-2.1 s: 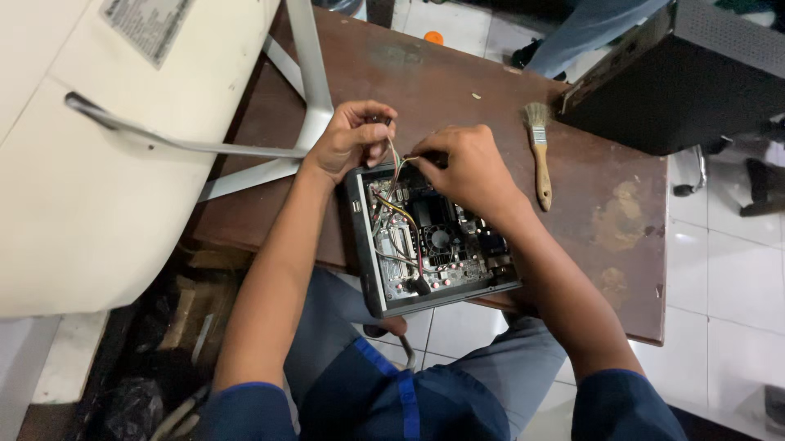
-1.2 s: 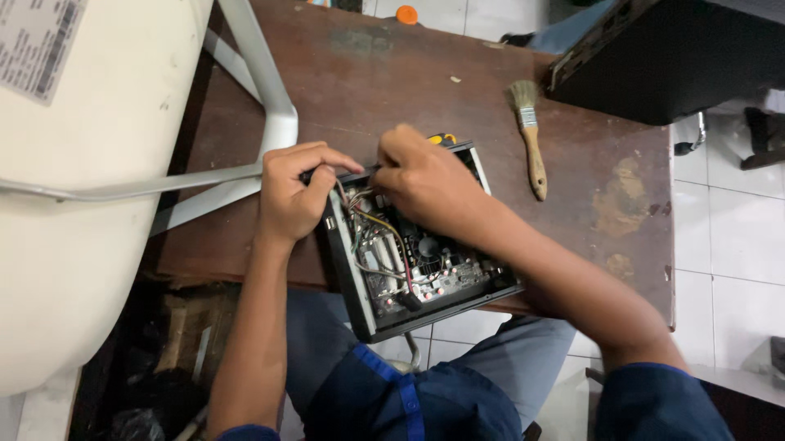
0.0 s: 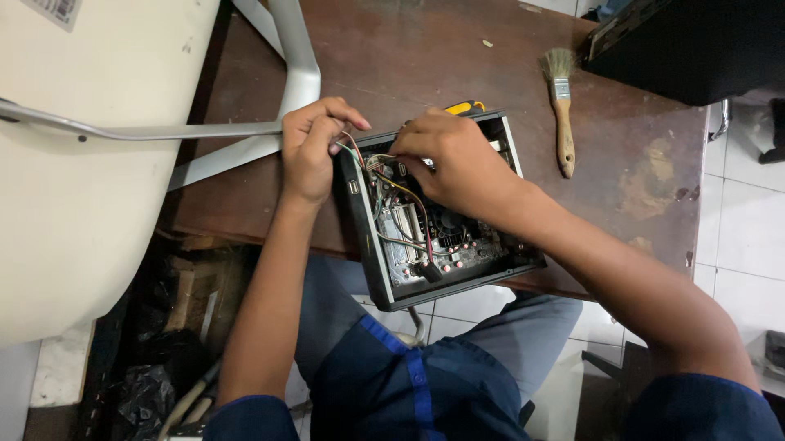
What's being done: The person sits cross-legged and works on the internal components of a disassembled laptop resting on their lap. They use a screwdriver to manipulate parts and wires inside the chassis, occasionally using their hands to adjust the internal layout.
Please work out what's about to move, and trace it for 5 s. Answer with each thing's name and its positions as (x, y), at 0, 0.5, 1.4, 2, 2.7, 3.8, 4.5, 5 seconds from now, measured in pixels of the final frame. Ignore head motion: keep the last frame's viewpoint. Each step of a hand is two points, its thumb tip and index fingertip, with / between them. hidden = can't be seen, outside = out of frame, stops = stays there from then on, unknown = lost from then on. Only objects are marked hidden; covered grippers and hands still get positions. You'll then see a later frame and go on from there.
bundle of thin coloured wires: (361, 152) (383, 150) (391, 142) (388, 144) (386, 146) (367, 152) (372, 145) (371, 146)
left hand: (346, 124)/(368, 127) (381, 139)/(390, 131) (396, 134)/(399, 111) (391, 137)/(398, 135) (394, 143)/(383, 147) (379, 113)/(357, 149) (385, 113)/(370, 142) (385, 113)/(371, 144)
right hand: (401, 159)/(395, 159) (406, 132)/(402, 136) (397, 125)/(394, 125) (399, 131)/(402, 127) (399, 129)/(397, 127) (383, 151)/(386, 152) (397, 147)/(400, 150) (395, 147)/(398, 151)

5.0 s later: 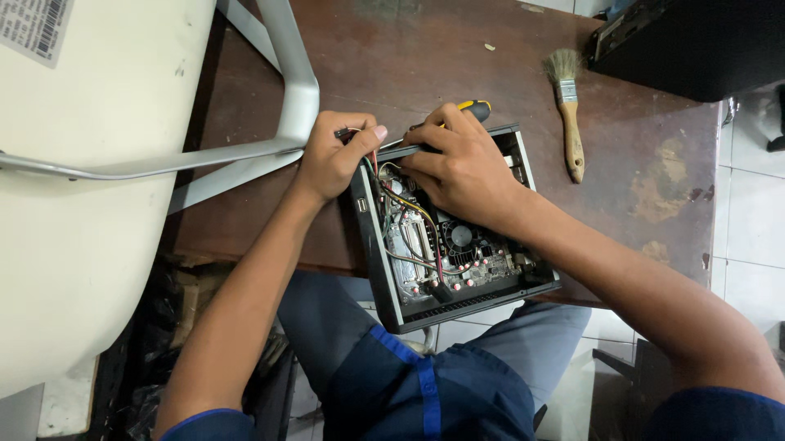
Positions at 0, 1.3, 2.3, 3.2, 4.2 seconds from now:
left hand: (390, 128)/(377, 159) (388, 128)/(375, 158) (384, 132)/(368, 162) (383, 134)/(369, 162) (378, 139)/(382, 147)

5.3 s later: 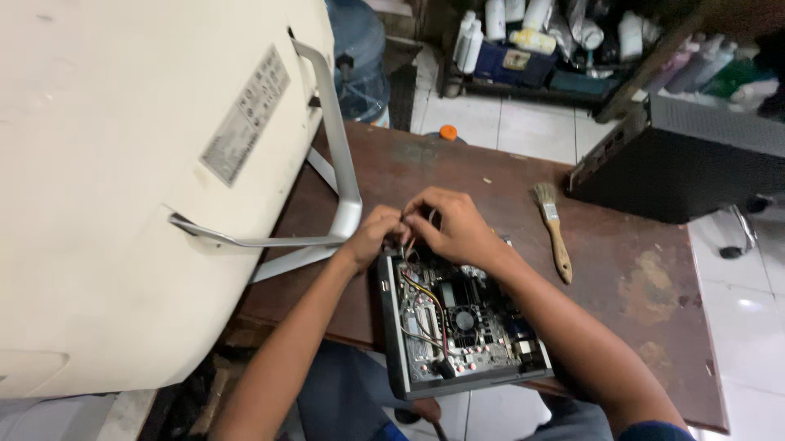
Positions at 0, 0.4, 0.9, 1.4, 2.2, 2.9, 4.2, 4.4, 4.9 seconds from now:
bundle of thin coloured wires: (406, 245) (412, 239) (413, 234) (411, 237) (414, 233) (414, 235) (424, 258) stops
left hand: (407, 225)/(410, 243) (418, 228)/(417, 233) (422, 216)/(427, 206) (422, 223)/(423, 212) (422, 223)/(424, 215) (422, 218)/(422, 211) (419, 272)/(414, 265) (417, 268)/(408, 268) (413, 264)/(406, 267)
right hand: (409, 218)/(407, 211) (423, 209)/(420, 206) (432, 217)/(425, 211) (423, 217)/(420, 215) (432, 216)/(429, 216) (428, 216)/(423, 211) (436, 248)/(442, 245) (441, 246)/(447, 242) (443, 248)/(451, 246)

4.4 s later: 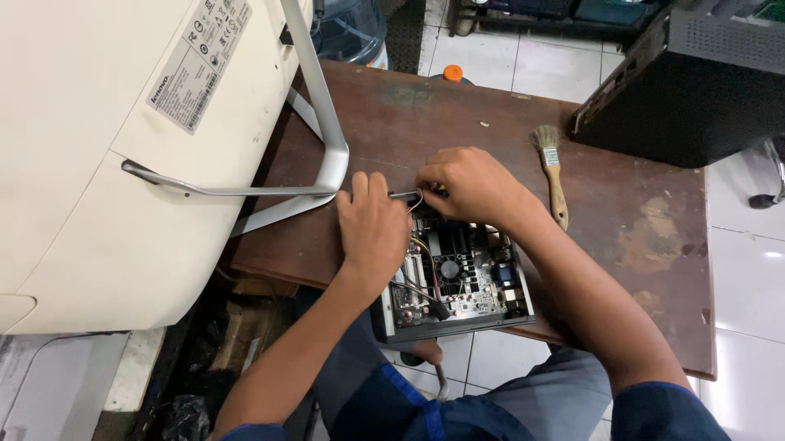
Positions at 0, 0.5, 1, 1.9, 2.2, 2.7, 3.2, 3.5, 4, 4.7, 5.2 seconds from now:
bundle of thin coloured wires: (413, 206) (416, 204) (408, 200) (395, 210) (398, 210) (394, 213) (396, 222) (392, 220) (385, 222) (400, 218) (398, 218)
left hand: (404, 218)/(394, 218) (401, 215)/(394, 217) (402, 216)/(406, 198) (393, 193)/(400, 187) (397, 196)/(400, 189) (382, 246)/(384, 223) (385, 245)/(388, 230) (386, 228)/(382, 222) (370, 201)/(374, 180) (383, 204)/(395, 195) (379, 205)/(396, 193)
right hand: (427, 195)/(433, 191) (429, 197)/(437, 195) (412, 182)/(420, 182) (399, 196)/(398, 195) (402, 196)/(401, 194) (400, 199)/(404, 197) (401, 210)/(405, 211) (400, 209)/(400, 211) (400, 207)/(404, 213) (420, 209)/(417, 211) (414, 203)/(415, 206)

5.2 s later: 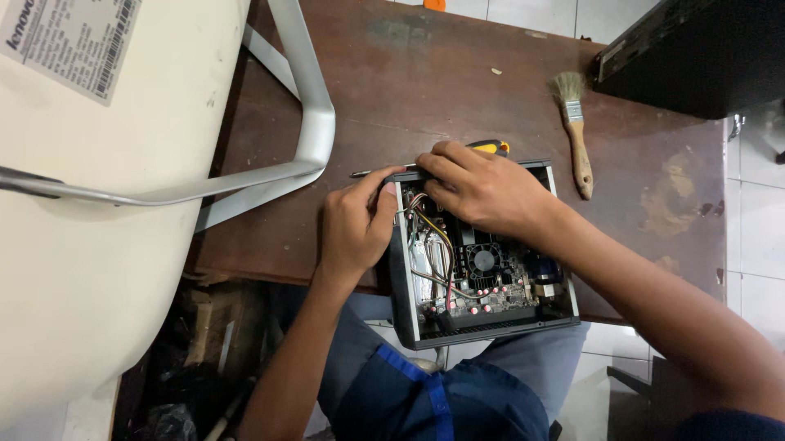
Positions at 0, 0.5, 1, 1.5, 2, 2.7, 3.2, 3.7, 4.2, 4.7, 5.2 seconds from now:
open black mini computer case: (481, 255) (471, 253) (462, 248) (464, 245) (470, 248) (471, 248) (472, 248) (463, 248) (463, 248) (471, 251) (471, 247)
right hand: (435, 182)/(434, 185) (425, 182)/(437, 187) (434, 184)/(440, 187) (428, 183)/(444, 187) (432, 193)/(438, 191) (435, 190)/(439, 191) (443, 190)/(439, 188) (435, 187)/(435, 186) (429, 186)/(433, 188) (444, 193)/(448, 193) (460, 196)/(442, 190)

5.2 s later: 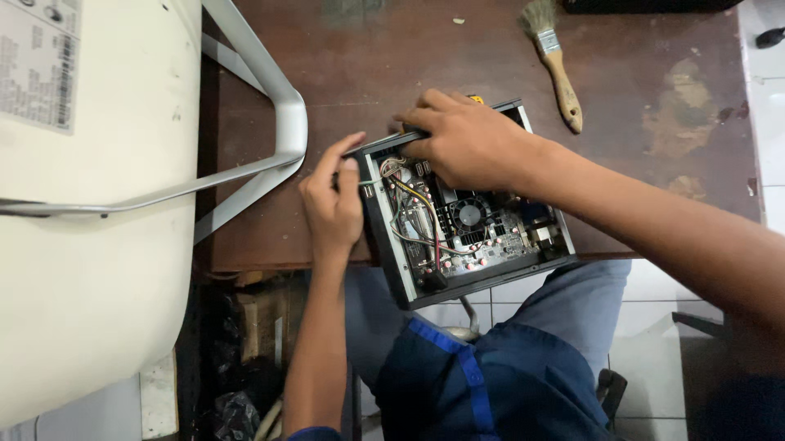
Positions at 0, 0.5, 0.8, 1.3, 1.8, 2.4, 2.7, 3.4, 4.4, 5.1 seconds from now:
bundle of thin coloured wires: (390, 170) (401, 168) (406, 168) (392, 165) (392, 166) (397, 149) (402, 152) (399, 170) (391, 164) (387, 159)
left hand: (348, 161)/(364, 129) (377, 168)/(370, 122) (395, 160)/(372, 111) (387, 154)/(342, 86) (372, 170)/(333, 71) (396, 150)/(388, 137) (387, 151)/(382, 147) (385, 182)/(384, 179) (353, 86)/(377, 98) (370, 115)/(368, 137)
right hand: (428, 155)/(411, 153) (434, 151)/(417, 134) (408, 178)/(401, 145) (401, 155)/(389, 146) (390, 150)/(388, 138) (416, 135)/(401, 140) (412, 124)/(390, 124) (404, 149)/(402, 150) (395, 153)/(399, 153) (397, 147)/(406, 148)

